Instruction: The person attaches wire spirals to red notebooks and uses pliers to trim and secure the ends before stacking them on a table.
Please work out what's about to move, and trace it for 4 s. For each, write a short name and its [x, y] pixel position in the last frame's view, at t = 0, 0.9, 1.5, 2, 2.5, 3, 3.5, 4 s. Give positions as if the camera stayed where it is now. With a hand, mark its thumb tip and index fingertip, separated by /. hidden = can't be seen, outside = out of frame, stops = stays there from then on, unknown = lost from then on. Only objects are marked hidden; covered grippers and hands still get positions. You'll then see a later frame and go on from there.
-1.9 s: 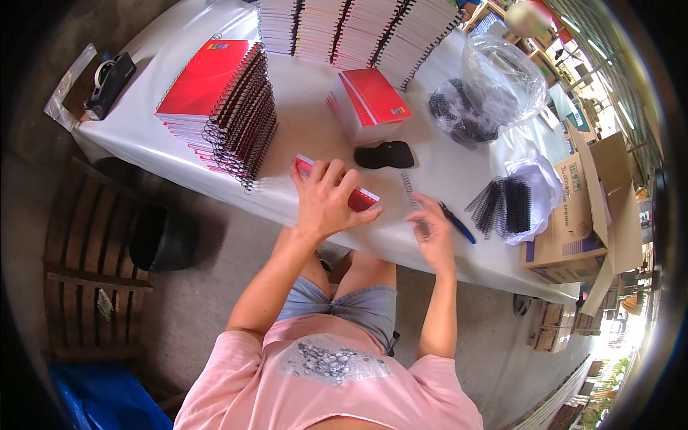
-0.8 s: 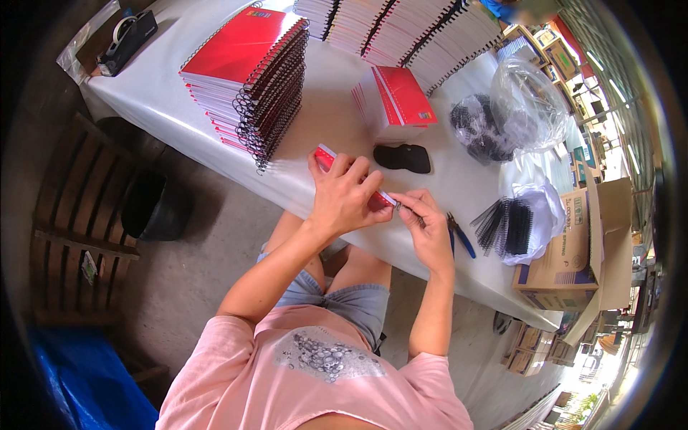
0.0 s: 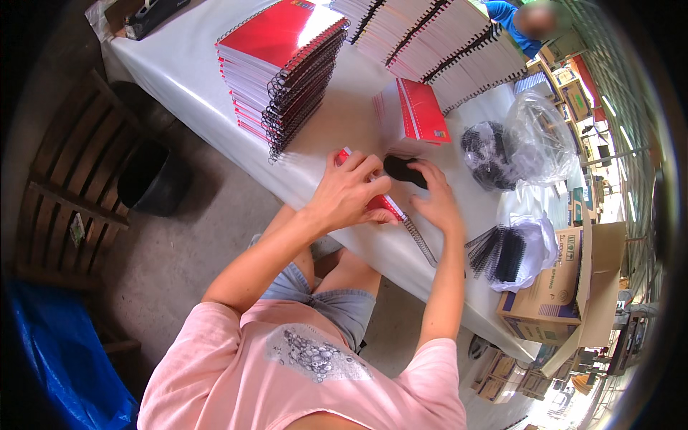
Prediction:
black rubber pad: [404, 170] [420, 221] [412, 197] [409, 196] [406, 196] [407, 183] [386, 167] [413, 186]
black wire spiral: [419, 241] [414, 251] [418, 242] [410, 229] [408, 220] [399, 212] [384, 198] [396, 192]
left hand: [393, 222]/[379, 191] [393, 226]/[377, 191] [393, 228]/[374, 194] [390, 216]/[374, 175] [387, 211]/[369, 163] [385, 211]/[361, 151] [380, 213]/[356, 150] [373, 176]/[363, 147]
right hand: [419, 191]/[415, 168] [410, 219]/[410, 212] [417, 205]/[409, 188] [405, 193]/[400, 183] [413, 192]/[409, 180] [399, 179]/[394, 163] [390, 177]/[385, 165] [437, 259]/[460, 248]

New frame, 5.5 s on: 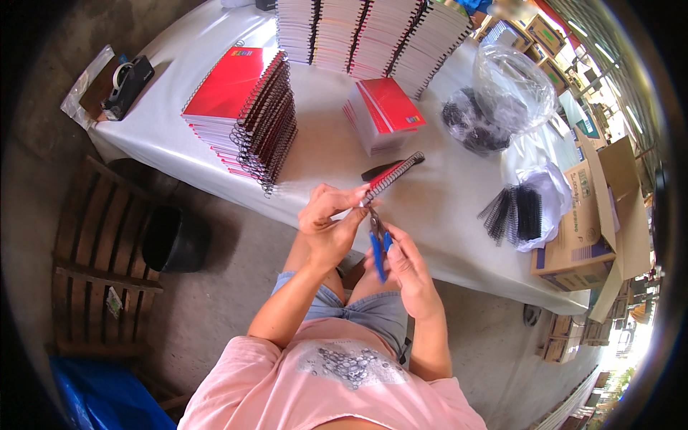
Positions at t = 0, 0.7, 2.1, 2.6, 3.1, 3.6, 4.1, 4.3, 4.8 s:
red notebook: [385, 180] [357, 169] [234, 79] stops
red notebook: [390, 104] [390, 104] [415, 99] [360, 198] [363, 202] [370, 200] stops
blue-handled pliers: [378, 243] [462, 231] stops
black wire spiral: [392, 177] [337, 137] [210, 68] stops
black wire spiral: hidden hidden hidden hidden [508, 182] [426, 208] [412, 215] [409, 216] [420, 212]
left hand: [368, 207]/[362, 199] [274, 181]/[252, 157] [270, 186]/[241, 145] [352, 197]/[359, 190] [385, 217]/[364, 193] [389, 215]/[373, 194] [392, 215]/[374, 193] [391, 216]/[372, 194] [394, 214]/[373, 187]
right hand: [398, 246]/[371, 238] [418, 193]/[429, 146] [428, 101]/[435, 105] [491, 193]/[503, 187] [514, 188]/[514, 178] [418, 209]/[414, 192] [413, 218]/[401, 210] [414, 216]/[403, 204] [412, 210]/[405, 195]

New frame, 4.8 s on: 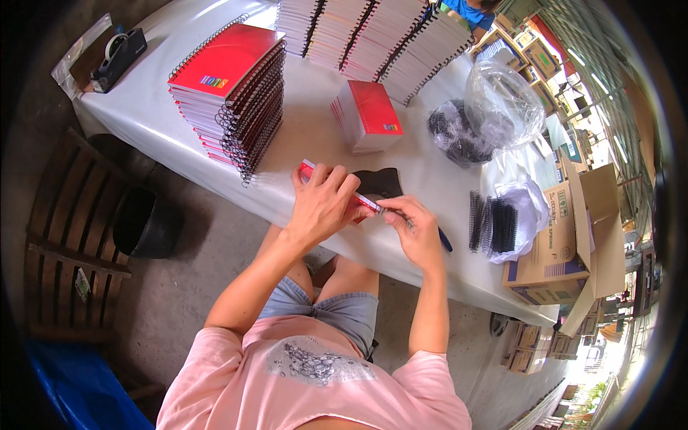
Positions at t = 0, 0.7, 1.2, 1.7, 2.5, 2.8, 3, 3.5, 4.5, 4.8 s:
red notebook: [349, 196] [341, 202] [344, 202] [349, 199] [350, 197] [351, 199] [350, 199] [352, 190] [358, 184] [351, 191]
black rubber pad: [378, 183] [400, 217] [397, 201] [372, 182] [363, 178] [345, 165] [353, 168] [408, 177] stops
blue-handled pliers: [444, 240] [444, 240] [444, 240] [444, 240] [444, 240] [444, 240] [444, 240] [444, 240] [354, 250] [401, 233]
black wire spiral: [398, 214] [388, 230] [394, 232] [394, 224] [375, 205] [359, 197] [357, 195] [361, 181] [365, 184] [355, 169]
left hand: [370, 214]/[351, 185] [364, 219]/[340, 197] [364, 223]/[339, 195] [360, 212]/[335, 179] [361, 209]/[323, 156] [357, 216]/[323, 158] [356, 210]/[319, 157] [332, 178]/[325, 169] [337, 203]/[336, 197] [314, 178]/[305, 155]
right hand: [390, 212]/[384, 196] [388, 207]/[381, 203] [389, 202]/[382, 190] [375, 192]/[364, 182] [363, 174]/[354, 164] [358, 174]/[348, 166] [358, 178]/[346, 162] [432, 201]/[450, 176] [367, 247]/[349, 226] [394, 243]/[398, 219]

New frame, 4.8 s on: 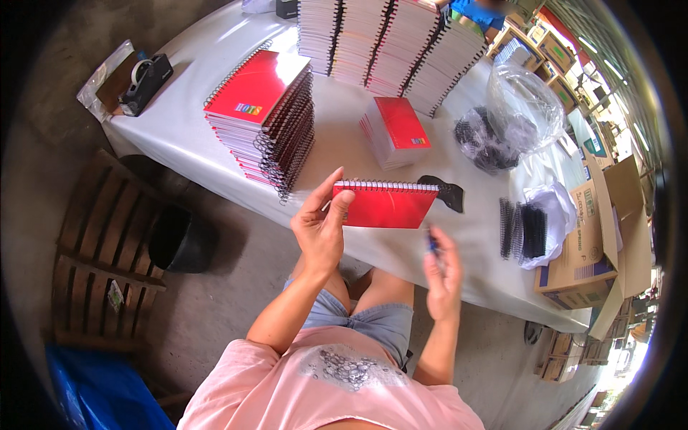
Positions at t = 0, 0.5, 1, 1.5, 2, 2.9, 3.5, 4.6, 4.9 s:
red notebook: [385, 205] [393, 222] [380, 125] [236, 101] [260, 86] [251, 83] stops
red notebook: [402, 123] [402, 123] [402, 123] [402, 123] [402, 123] [406, 131] [377, 210] [389, 210] [388, 208]
blue-handled pliers: [433, 244] [477, 253] stops
black wire spiral: [387, 185] [400, 205] [362, 94] [321, 96] [284, 99] [284, 89] stops
black wire spiral: hidden hidden hidden hidden hidden hidden [510, 216] [433, 219] [430, 223]
left hand: [349, 194]/[339, 173] [336, 184]/[348, 174] [222, 166]/[189, 129] [236, 125]/[207, 96] [235, 114]/[221, 93] [368, 163]/[358, 140] [384, 221]/[380, 204] [403, 223]/[392, 197] [402, 224]/[390, 199]
right hand: [427, 254]/[431, 230] [449, 238]/[448, 210] [432, 101]/[441, 75] [242, 67]/[212, 47] [307, 56]/[308, 48] [416, 152]/[427, 142] [511, 215]/[516, 209] [425, 220]/[427, 208] [419, 225]/[421, 213]

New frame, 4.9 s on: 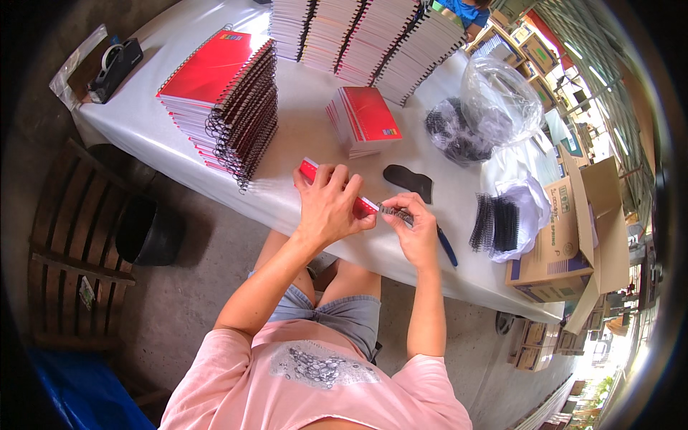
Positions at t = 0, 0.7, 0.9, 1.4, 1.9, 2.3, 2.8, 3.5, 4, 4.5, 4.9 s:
red notebook: [353, 198] [353, 198] [351, 197] [349, 205] [349, 210] [346, 208] [338, 197] [338, 206] [334, 201] stops
black rubber pad: [409, 182] [409, 182] [409, 182] [415, 181] [388, 221] [386, 200] [391, 208] [366, 191] [360, 190] [348, 172] [345, 171]
black wire spiral: [397, 214] [391, 215] [382, 211] [397, 231] [394, 251] [387, 230] [377, 231] [354, 221] [347, 218] [334, 201] [334, 200]
left hand: [367, 214]/[354, 189] [368, 214]/[351, 186] [366, 216]/[350, 189] [368, 223]/[347, 198] [363, 226]/[340, 205] [354, 222]/[332, 203] [352, 215]/[325, 184] [339, 215]/[317, 161] [337, 212]/[311, 155] [332, 211]/[318, 156] [336, 213]/[319, 157]
right hand: [385, 215]/[387, 204] [388, 205]/[382, 195] [382, 212]/[376, 203] [410, 196]/[403, 177] [376, 220]/[373, 205] [369, 215]/[364, 201] [369, 208]/[364, 193] [350, 196]/[345, 182] [340, 189]/[335, 173] [333, 181]/[329, 167] [337, 173]/[332, 160]

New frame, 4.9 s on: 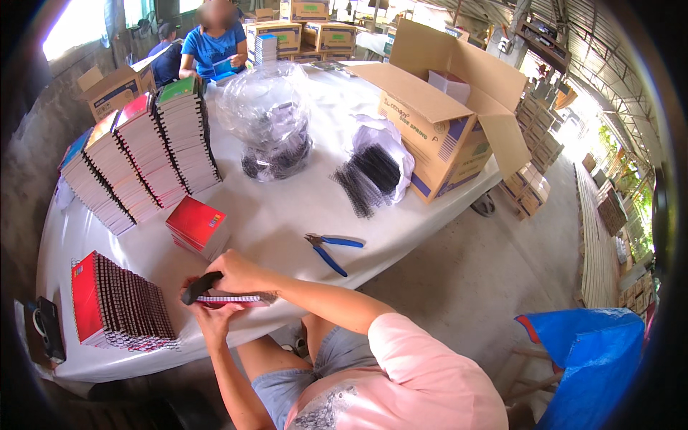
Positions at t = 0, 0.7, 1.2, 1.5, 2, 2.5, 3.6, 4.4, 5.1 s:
red notebook: [230, 302] [242, 293] [233, 283] [225, 288] [213, 283] [210, 287] [75, 295] [81, 302] [81, 302]
red notebook: [196, 221] [196, 221] [196, 221] [196, 221] [196, 221] [196, 221] [196, 221] [196, 221] [207, 265]
black rubber pad: [201, 287] [272, 233] stops
blue-handled pliers: [329, 248] [329, 248] [322, 246] [234, 321] [233, 344] [307, 252] [315, 251] stops
black wire spiral: [233, 298] [243, 286] [230, 275] [225, 284] [221, 277] [197, 267] [63, 300] [68, 306] [68, 306]
left hand: [241, 307]/[199, 280] [218, 289]/[206, 279] [229, 291]/[218, 281] [228, 298]/[212, 289] [229, 310]/[215, 297] [184, 305]/[172, 293] [87, 337]/[73, 325] [82, 377]/[68, 365] [187, 286]/[180, 273]
right hand: [213, 283]/[203, 277] [305, 223]/[292, 199] [341, 249]/[340, 229] [267, 320]/[253, 297] [260, 324]/[246, 314] [315, 256]/[311, 237] [76, 241]/[80, 227] [143, 213]/[150, 184] [222, 268]/[230, 244]

